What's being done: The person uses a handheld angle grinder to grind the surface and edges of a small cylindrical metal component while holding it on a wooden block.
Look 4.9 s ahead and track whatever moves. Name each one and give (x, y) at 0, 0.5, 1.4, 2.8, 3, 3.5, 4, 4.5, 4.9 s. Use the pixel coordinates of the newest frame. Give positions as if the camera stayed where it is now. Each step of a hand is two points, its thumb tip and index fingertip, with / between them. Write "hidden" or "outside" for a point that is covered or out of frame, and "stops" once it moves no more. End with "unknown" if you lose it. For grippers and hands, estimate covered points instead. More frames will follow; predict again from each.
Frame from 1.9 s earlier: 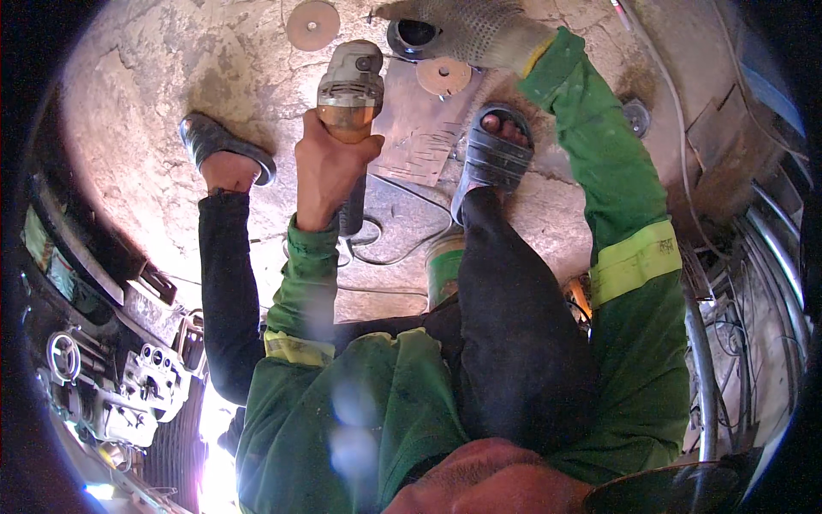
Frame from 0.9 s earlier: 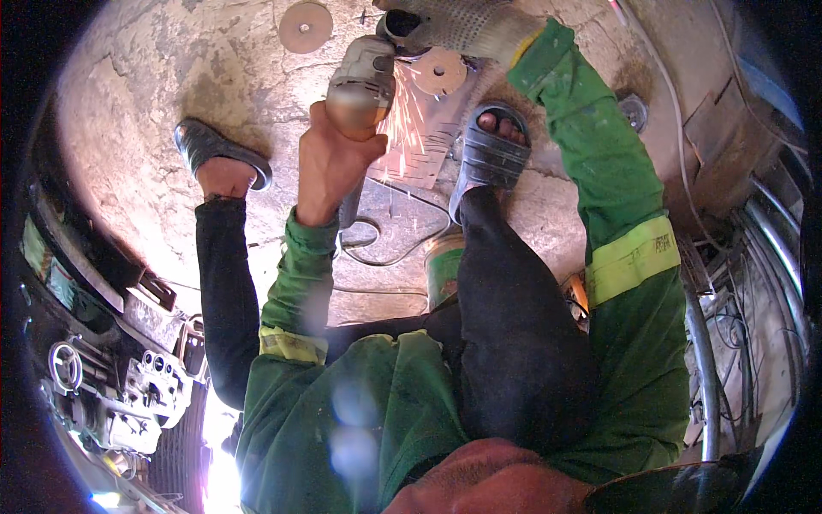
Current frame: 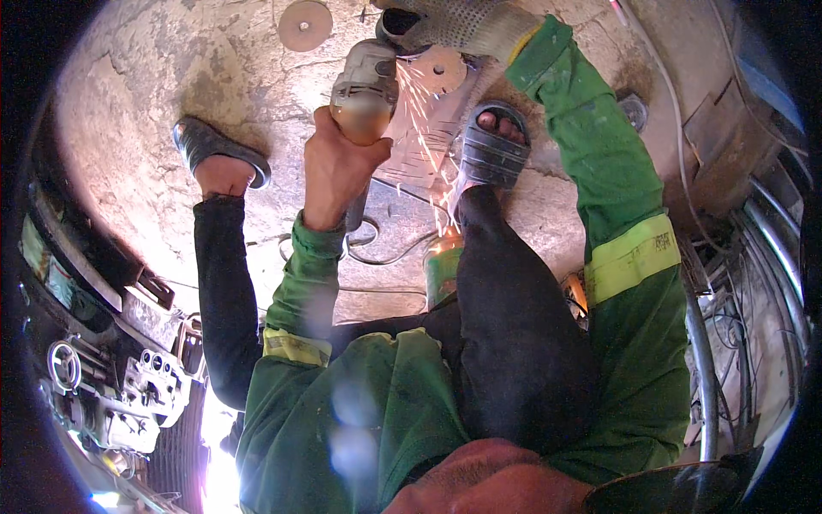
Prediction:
orange angle grinder: (360, 123) (362, 127) (361, 123) (339, 136) (317, 173) (355, 202) (356, 186) (418, 156) (545, 138)
cylindrical metal component: (402, 30) (401, 29) (404, 29) (408, 32) (446, 16) (464, 18) stops
left hand: (389, 138)/(343, 121) (388, 142)/(343, 123) (388, 136)/(343, 118) (373, 142)/(328, 131) (354, 172)/(323, 163) (385, 211)/(354, 192) (396, 201)/(354, 176) (458, 171)/(391, 143) (533, 201)/(498, 136)
right hand: (412, 33)/outside (410, 27)/outside (405, 25)/outside (413, 45)/(402, 6) (470, 31)/outside (486, 42)/(494, 8) (477, 51)/(493, 17) (460, 203)/(446, 148) (559, 139)/(522, 102)

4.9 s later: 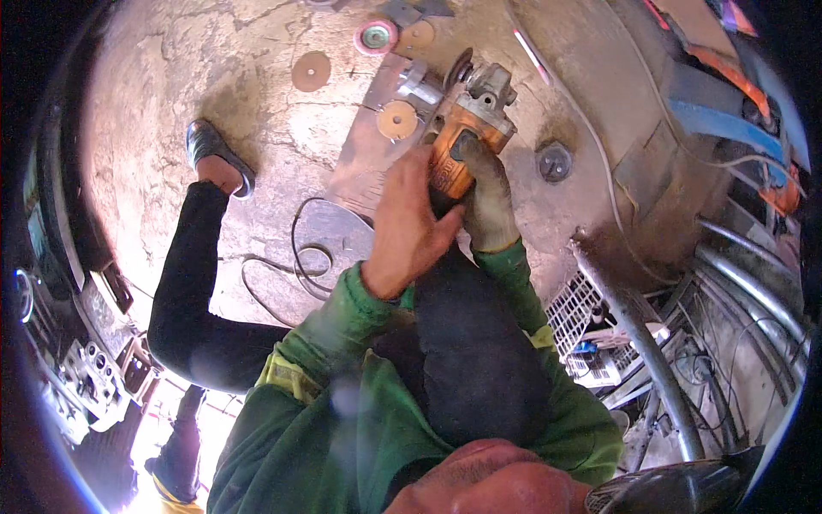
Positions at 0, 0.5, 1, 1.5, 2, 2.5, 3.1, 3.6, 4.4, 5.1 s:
orange angle grinder: (460, 150) (473, 159) (466, 159) (470, 156) (470, 166) (481, 171) (495, 171) stops
left hand: (454, 203)/(424, 145) (467, 232)/(431, 194) (462, 231)/(425, 195) (468, 231)/(433, 190) (466, 231)/(428, 196) (468, 233)/(438, 198) (477, 232)/(449, 190) stops
right hand: (467, 146)/(448, 131) (484, 159)/(462, 148) (469, 170)/(456, 144) (527, 149)/(475, 125) (527, 143)/(481, 117) (538, 156)/(486, 126) (549, 161)/(508, 129) stops

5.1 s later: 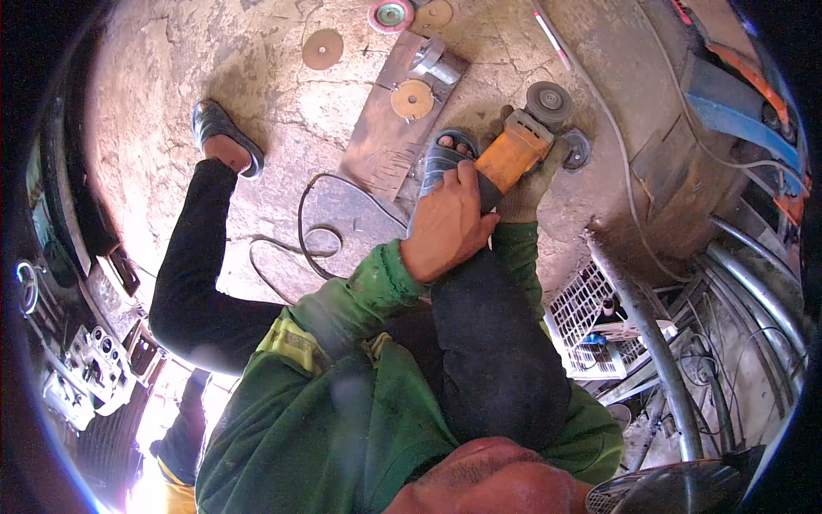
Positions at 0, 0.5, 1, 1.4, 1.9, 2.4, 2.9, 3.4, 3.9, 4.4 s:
orange angle grinder: (514, 154) (508, 153) (506, 153) (500, 157) (484, 159) (473, 160) stops
left hand: (489, 218)/(467, 173) (492, 211)/(466, 166) (492, 205)/(473, 148) (490, 196)/(477, 143) (489, 175)/(474, 118) (519, 131)/(502, 70) (541, 112)/(531, 57) (549, 112)/(540, 61) (549, 73)/(530, 33) (563, 70)/(542, 34)
right hand: (565, 147)/(531, 112) (563, 144)/(527, 110) (559, 146)/(519, 110) (559, 145)/(509, 111) (545, 138)/(502, 113) (528, 129)/(497, 111) (532, 129)/(503, 105) (530, 132)/(501, 110) (541, 134)/(504, 104) (531, 137)/(493, 109)

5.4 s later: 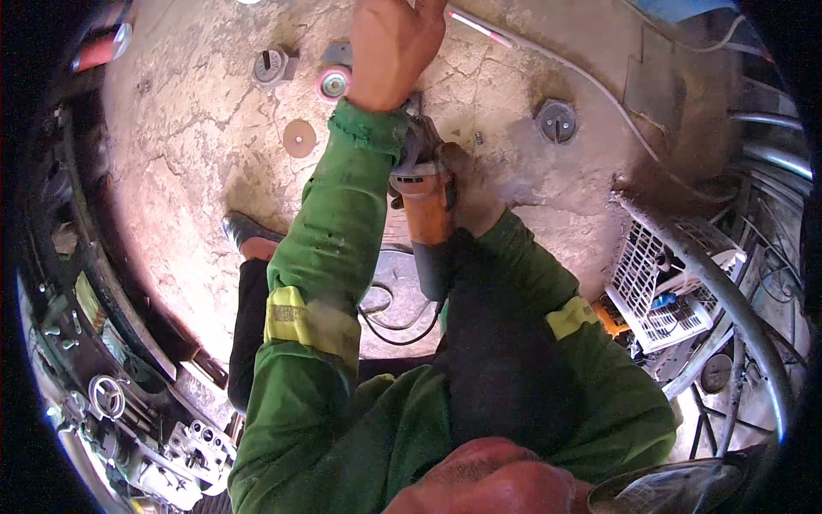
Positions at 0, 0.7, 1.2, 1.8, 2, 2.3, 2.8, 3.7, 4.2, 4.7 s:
orange angle grinder: (425, 204) (422, 214) (430, 213) (442, 205) (462, 203) (463, 200) (464, 194) (455, 202) (452, 206) (441, 217)
left hand: outside outside (429, 143)/(410, 98) (449, 140)/(440, 115) (448, 121)/(441, 113) (430, 111)/(424, 114) (444, 193)/(423, 166) (431, 171)/(397, 147) (427, 170)/(397, 151) (407, 172)/(389, 158)
right hand: (464, 144)/(424, 140) (432, 150)/(395, 139) (442, 148)/(411, 130) (453, 150)/(433, 141) (458, 148)/(446, 136) (452, 147)/(449, 132) (452, 154)/(455, 137) (446, 160)/(455, 140) (444, 162)/(457, 140) (436, 166)/(435, 151)

